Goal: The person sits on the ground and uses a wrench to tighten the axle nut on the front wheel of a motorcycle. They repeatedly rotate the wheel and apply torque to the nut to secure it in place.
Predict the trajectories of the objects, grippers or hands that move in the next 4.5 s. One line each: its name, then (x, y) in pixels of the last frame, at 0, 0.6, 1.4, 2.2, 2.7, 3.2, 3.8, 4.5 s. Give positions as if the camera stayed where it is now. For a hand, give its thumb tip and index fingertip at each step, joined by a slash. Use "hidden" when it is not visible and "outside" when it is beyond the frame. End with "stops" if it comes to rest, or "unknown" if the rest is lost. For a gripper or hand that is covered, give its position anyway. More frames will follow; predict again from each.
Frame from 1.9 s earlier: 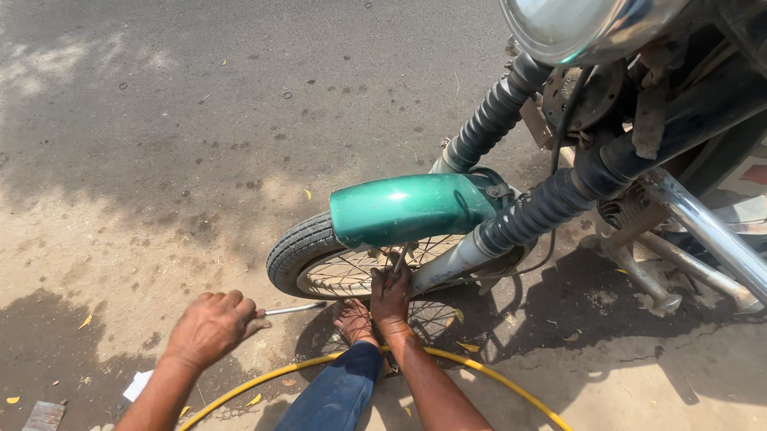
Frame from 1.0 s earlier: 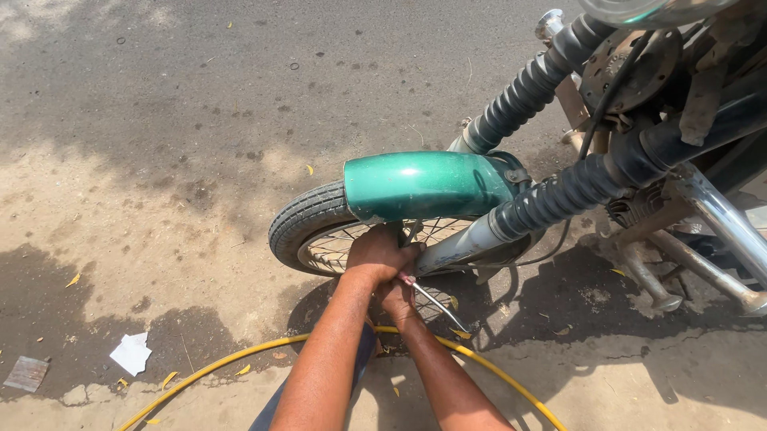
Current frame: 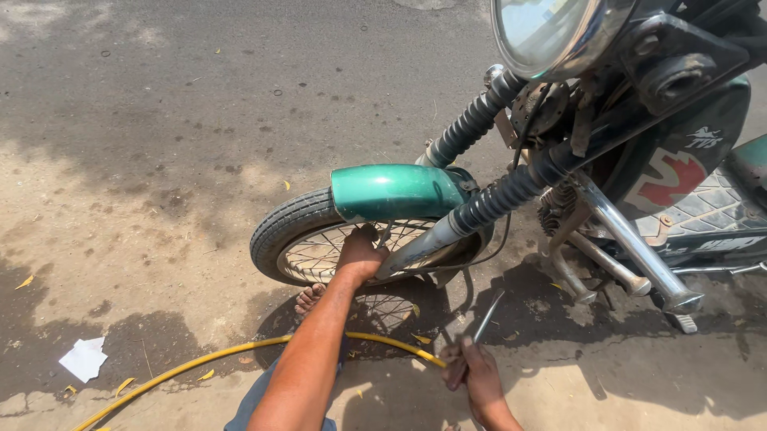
red-handled flat screwdriver: (476, 339) (445, 330) (411, 247) (402, 249) (400, 224) (378, 235) (440, 304) (420, 243)
red-handled flat screwdriver: (383, 236) (345, 248) (353, 245) (358, 254) (362, 265) (368, 270) (359, 247) (352, 255)
left hand: (386, 249)/(376, 235) (356, 248)/(352, 246) (364, 245)/(353, 241) (369, 252)/(352, 236) (373, 255)/(353, 231) (374, 257)/(356, 235) (367, 249)/(354, 237) (357, 263)/(351, 269)
right hand: (470, 336)/(454, 349) (449, 348)/(451, 336) (423, 256)/(431, 245) (414, 245)/(410, 233) (424, 222)/(415, 217) (406, 239)/(406, 237) (447, 319)/(450, 326) (438, 261)/(432, 250)

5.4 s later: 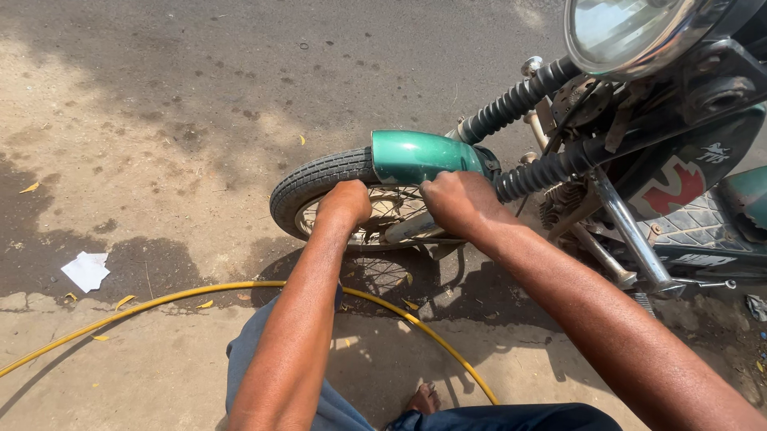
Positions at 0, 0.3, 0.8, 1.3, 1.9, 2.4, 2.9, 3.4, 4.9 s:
red-handled flat screwdriver: (415, 192) (422, 206) (420, 190) (418, 214) (427, 210) (433, 219) (431, 229) (393, 222) (363, 183)
red-handled flat screwdriver: (363, 187) (362, 196) (370, 204) (372, 201) (371, 200) (369, 202) (369, 206) (369, 202) (375, 182)
left hand: (355, 207)/(358, 207) (363, 210)/(364, 208) (374, 209)/(358, 192) (382, 196)/(378, 189) (377, 192)/(375, 201) (377, 196)/(372, 207) (377, 194)/(372, 198) (376, 195)/(373, 201) (299, 195)/(301, 202)
right hand: (441, 196)/(439, 197) (417, 236)/(430, 208) (437, 206)/(438, 207) (408, 224)/(416, 216) (425, 234)/(432, 212) (442, 253)/(446, 226) (433, 250)/(437, 236) (370, 235)/(376, 241) (329, 180)/(327, 186)

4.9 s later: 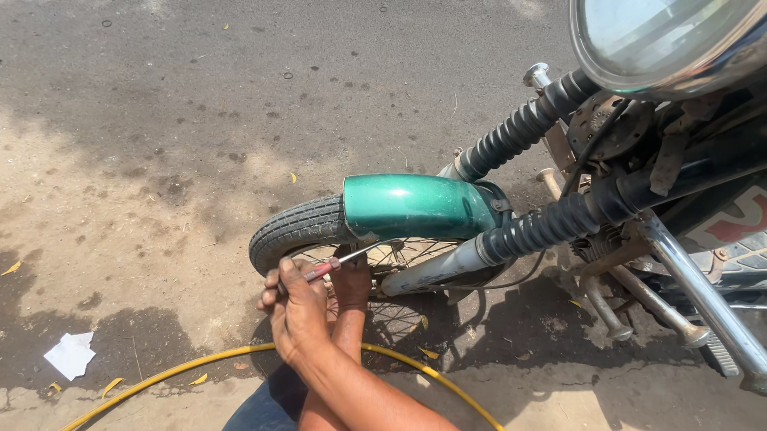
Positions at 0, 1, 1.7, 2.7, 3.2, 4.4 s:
red-handled flat screwdriver: (336, 261) (447, 358) (456, 336) (405, 310) (404, 379) (498, 271)
red-handled flat screwdriver: (355, 249) (355, 258) (358, 247) (373, 230) (376, 244) (366, 271)
spoked motorcycle front wheel: (378, 243) (378, 243) (378, 243) (377, 240) (380, 247) (375, 265)
left hand: (265, 279)/(268, 289) (361, 247)/(360, 253) (363, 240)/(363, 249) (376, 232)/(376, 236) (378, 245)/(372, 248) (375, 265)/(367, 268)
right hand: (292, 265)/(292, 272) (452, 371)/(450, 364) (460, 349)/(463, 343) (406, 334)/(409, 328) (408, 386)/(408, 392) (517, 224)/(502, 230)

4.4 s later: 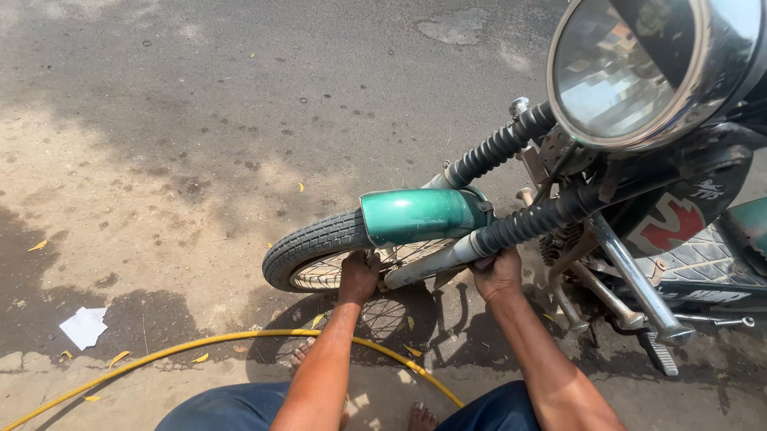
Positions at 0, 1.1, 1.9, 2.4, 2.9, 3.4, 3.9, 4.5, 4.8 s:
red-handled flat screwdriver: (484, 262) (456, 390) (450, 300) (448, 262) (441, 254) (432, 245) (400, 266) (444, 256) (425, 245)
red-handled flat screwdriver: (368, 257) (359, 293) (360, 281) (359, 263) (359, 264) (364, 282) (364, 264) (366, 255) (367, 257)
spoked motorcycle front wheel: (378, 249) (368, 280) (380, 274) (376, 252) stops
left hand: (377, 252)/(368, 255) (369, 294)/(360, 292) (368, 283)/(362, 281) (368, 261)/(363, 264) (368, 262)/(363, 264) (378, 268)/(364, 254) (371, 255)/(362, 250) (372, 259)/(365, 255) (372, 259)/(365, 257)
right hand: (503, 222)/(490, 227) (455, 424)/(445, 405) (453, 310)/(452, 290) (452, 264)/(450, 251) (449, 259)/(451, 247) (439, 254)/(442, 246) (399, 275)/(399, 249) (459, 274)/(457, 258) (446, 260)/(439, 245)

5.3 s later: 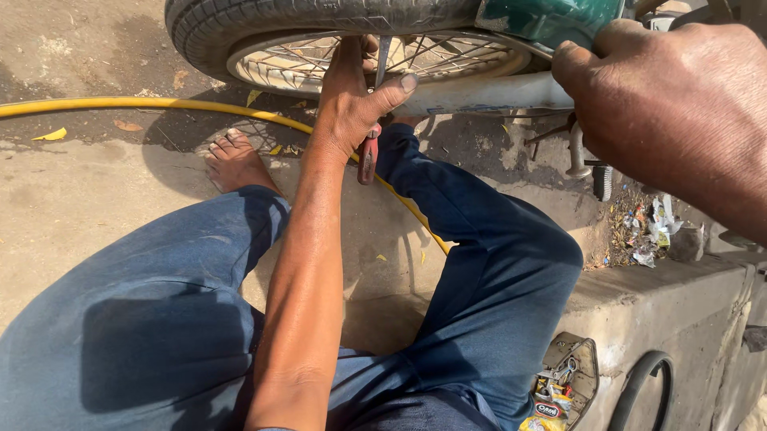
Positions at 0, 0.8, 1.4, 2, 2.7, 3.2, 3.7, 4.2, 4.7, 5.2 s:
red-handled flat screwdriver: (542, 51) (518, 106) (454, 115) (458, 127) (476, 131) (378, 103) (371, 98) (370, 88) (419, 89) (414, 70)
red-handled flat screwdriver: (375, 110) (379, 59) (356, 69) (340, 84) (338, 82) (315, 95) (329, 115) (368, 170) (387, 151) (449, 193)
spoked motorcycle front wheel: (372, 36) (372, 36) (395, 56) (393, 74) (403, 67) (393, 83) (393, 83) (400, 90) (458, 108) (439, 89)
left hand: (411, 89)/(377, 43) (390, 59)/(379, 63) (371, 57)/(362, 65) (357, 77)/(357, 79) (359, 78)/(355, 75) (338, 97)/(324, 83) (345, 113)/(324, 90) (376, 149)/(357, 126) (429, 103)/(404, 67) (420, 89)/(403, 52)
right hand: (597, 102)/(578, 62) (512, 129)/(508, 108) (441, 128)/(461, 107) (441, 163)/(465, 125) (474, 169)/(485, 153) (363, 102)/(374, 98) (347, 108)/(363, 104) (346, 105)/(360, 106) (383, 147)/(387, 123) (480, 167)/(466, 170)

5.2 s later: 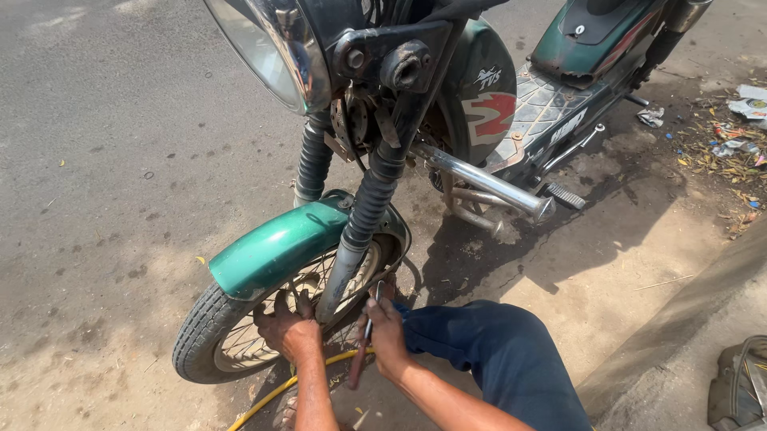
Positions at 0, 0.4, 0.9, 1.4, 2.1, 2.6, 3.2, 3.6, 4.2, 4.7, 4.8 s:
red-handled flat screwdriver: (294, 296) (293, 301) (281, 315) (262, 322) (277, 315) (281, 322) (293, 341) (307, 339) (288, 336) (296, 335) (301, 333)
red-handled flat screwdriver: (366, 335) (420, 344) (433, 335) (371, 388) (314, 347) (288, 318) (233, 333) (246, 319) (264, 300) (236, 301) (247, 290)
spoked motorcycle front wheel: (288, 305) (278, 313) (278, 309) (275, 302) (279, 302) (275, 313) (225, 346) (221, 333) (216, 326) (217, 324) (221, 317)
left hand: (304, 300)/(281, 295) (301, 298)/(286, 299) (292, 305)/(289, 308) (274, 314)/(282, 312) (290, 306)/(293, 309) (293, 314)/(294, 312) (301, 327)/(283, 310) (308, 328)/(295, 302) (280, 326)/(266, 290) (295, 328)/(279, 293) (299, 324)/(278, 288)
right hand: (370, 303)/(365, 313) (412, 306)/(408, 317) (414, 303)/(411, 312) (383, 407)/(375, 387) (330, 361)/(333, 340) (301, 328)/(302, 309) (268, 342)/(256, 325) (225, 305)/(231, 301) (294, 308)/(262, 294) (261, 300)/(254, 290) (268, 283)/(263, 275)

